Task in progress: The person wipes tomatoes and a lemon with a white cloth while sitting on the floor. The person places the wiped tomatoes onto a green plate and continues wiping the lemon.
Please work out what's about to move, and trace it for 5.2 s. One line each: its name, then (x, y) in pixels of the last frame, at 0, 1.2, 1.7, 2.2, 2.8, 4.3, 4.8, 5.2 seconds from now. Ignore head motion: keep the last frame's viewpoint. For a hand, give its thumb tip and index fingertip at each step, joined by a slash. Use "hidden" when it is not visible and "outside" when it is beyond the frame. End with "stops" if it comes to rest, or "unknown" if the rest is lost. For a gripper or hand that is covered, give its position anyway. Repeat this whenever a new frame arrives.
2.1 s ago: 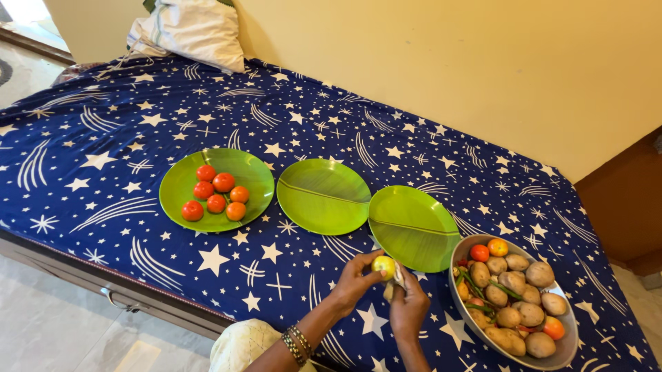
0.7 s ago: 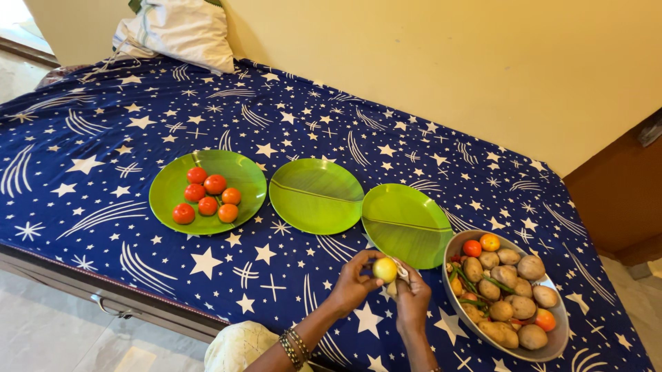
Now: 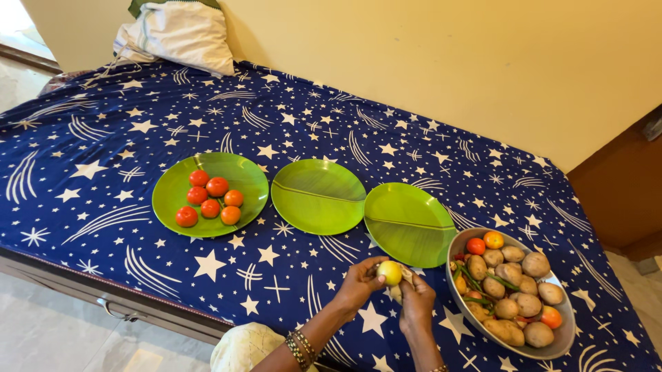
yellow lemon: (390, 273) (383, 270) (374, 260) (374, 263) (369, 255) (378, 267) (377, 261) (380, 266)
small white cloth: (403, 278) (398, 277) (383, 269) (383, 270) (379, 281) (390, 273) (388, 274) (394, 273)
left hand: (386, 276)/(388, 259) (372, 262)/(385, 261) (375, 263)/(381, 261) (376, 269)/(376, 260) (366, 257)/(367, 244) (382, 275)/(382, 257) (379, 269)/(375, 254) (383, 277)/(381, 257)
right hand: (400, 276)/(398, 263) (395, 275)/(394, 262) (385, 281)/(385, 260) (386, 279)/(383, 262) (384, 286)/(380, 266) (393, 281)/(393, 259) (392, 284)/(393, 260) (398, 283)/(395, 260)

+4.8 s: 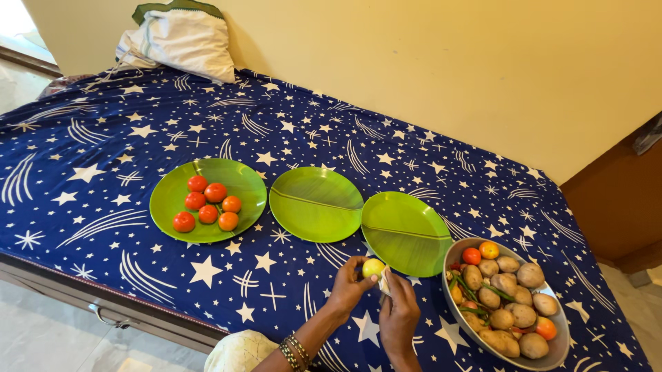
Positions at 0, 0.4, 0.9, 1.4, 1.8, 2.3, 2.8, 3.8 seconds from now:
yellow lemon: (373, 269) (377, 274) (380, 274) (368, 302) (363, 316) (366, 312) (366, 305) (366, 306)
small white cloth: (385, 282) (390, 282) (392, 289) (384, 311) (378, 334) (384, 320) (379, 320) (376, 329)
left hand: (376, 277)/(372, 262) (380, 285)/(378, 266) (383, 283)/(381, 267) (373, 312)/(364, 292) (365, 327)/(361, 304) (364, 314)/(364, 304) (360, 305)/(366, 297) (363, 304)/(372, 304)
right hand: (389, 292)/(390, 268) (395, 291)/(392, 268) (393, 291)/(392, 277) (383, 309)/(382, 292) (378, 332)/(380, 312) (383, 322)/(385, 303) (384, 328)/(381, 302) (378, 342)/(377, 319)

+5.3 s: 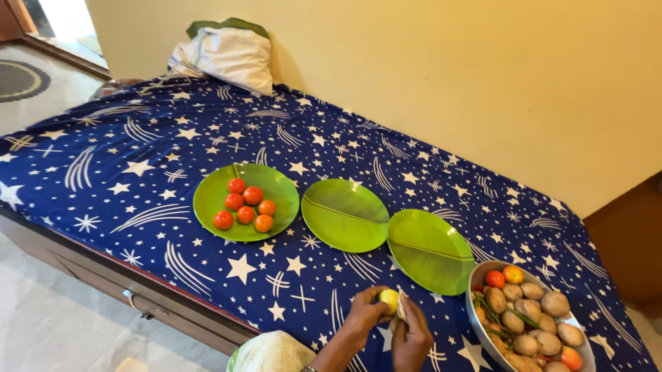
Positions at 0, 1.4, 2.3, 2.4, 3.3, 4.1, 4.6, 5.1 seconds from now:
small white cloth: (400, 308) (410, 299) (405, 297) (398, 291) (397, 291) (400, 294) (399, 296) (404, 302)
left hand: (388, 306)/(390, 291) (395, 295)/(394, 285) (398, 301)/(395, 283) (395, 306)/(394, 285) (392, 302)/(394, 289) (397, 308)/(395, 284) (394, 301)/(390, 291) (385, 288)/(390, 294)
right hand: (404, 317)/(405, 297) (410, 303)/(410, 283) (409, 307)/(408, 285) (408, 309)/(399, 289) (401, 305)/(393, 292) (402, 309)/(397, 292) (403, 306)/(400, 290) (408, 307)/(404, 290)

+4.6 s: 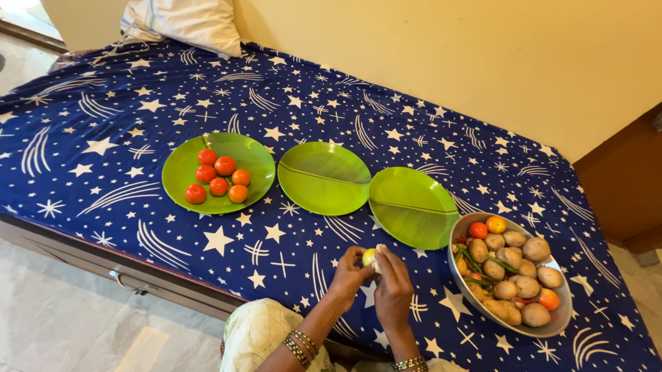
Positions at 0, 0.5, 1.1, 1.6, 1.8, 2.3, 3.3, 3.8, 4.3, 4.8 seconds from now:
yellow lemon: (369, 258) (371, 256) (376, 260) (367, 256) (375, 263) (378, 264) (381, 265) (376, 259) stops
small white cloth: (378, 259) (383, 264) (384, 266) (375, 266) (389, 267) (392, 266) (396, 266) (389, 269) (377, 263) (384, 265)
left hand: (376, 264)/(371, 254) (366, 252)/(372, 257) (370, 255)/(385, 259) (362, 253)/(370, 248) (371, 260)/(376, 250) (382, 273)/(381, 251) (378, 264)/(381, 255) (374, 259)/(376, 251) (365, 256)/(375, 254) (374, 259)/(375, 252)
right hand: (383, 268)/(378, 253) (387, 268)/(383, 252) (395, 273)/(384, 259) (378, 277)/(375, 260) (390, 271)/(388, 256) (396, 272)/(391, 254) (393, 266)/(390, 251) (389, 273)/(385, 264) (385, 270)/(380, 252) (390, 275)/(387, 252)

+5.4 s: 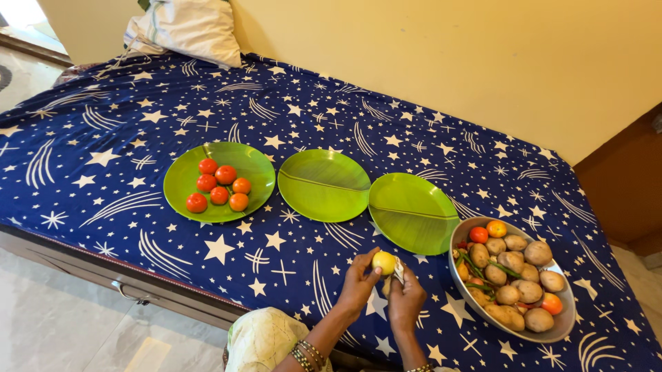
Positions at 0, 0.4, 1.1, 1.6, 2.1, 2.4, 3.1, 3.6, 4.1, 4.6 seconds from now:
yellow lemon: (384, 262) (375, 258) (370, 256) (377, 267) (373, 267) (380, 271) (378, 266) (378, 267) (375, 268) (374, 264)
small white cloth: (396, 273) (385, 267) (375, 269) (391, 268) (383, 269) (396, 272) (392, 268) (391, 269) (388, 270) (383, 269)
left hand: (382, 269)/(380, 249) (376, 264)/(375, 248) (369, 255)/(365, 259) (376, 264)/(382, 259) (381, 272)/(376, 256) (380, 274)/(379, 259) (381, 276)/(375, 255) (379, 274)/(375, 254) (382, 275)/(373, 261) (379, 274)/(373, 253)
right hand: (396, 275)/(399, 257) (386, 275)/(389, 253) (380, 273)/(376, 260) (394, 271)/(389, 255) (388, 279)/(384, 261) (395, 274)/(392, 258) (393, 276)/(390, 256) stops

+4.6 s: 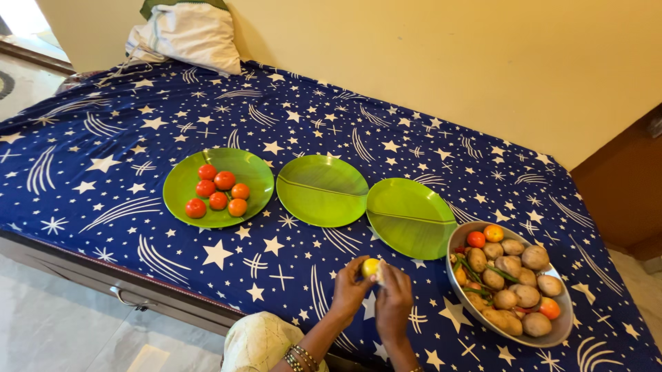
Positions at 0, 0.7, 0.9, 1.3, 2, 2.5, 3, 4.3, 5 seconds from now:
yellow lemon: (371, 269) (381, 276) (376, 271) (383, 280) (384, 286) (384, 277) (379, 277) (362, 264) (371, 276)
small white cloth: (381, 274) (396, 278) (386, 276) (395, 281) (397, 286) (398, 281) (392, 283) (380, 279) (383, 279)
left hand: (376, 278)/(371, 258) (376, 278)/(379, 263) (377, 276)/(377, 258) (387, 289)/(386, 265) (388, 296)/(388, 273) (384, 285)/(384, 261) (378, 276)/(384, 271) (352, 259)/(364, 259) (370, 272)/(380, 267)
right hand: (385, 281)/(382, 262) (395, 276)/(391, 261) (393, 285)/(389, 262) (399, 287)/(394, 268) (400, 290)/(395, 272) (398, 283)/(393, 266) (394, 285)/(393, 265) (390, 293)/(382, 275) (388, 288)/(383, 271)

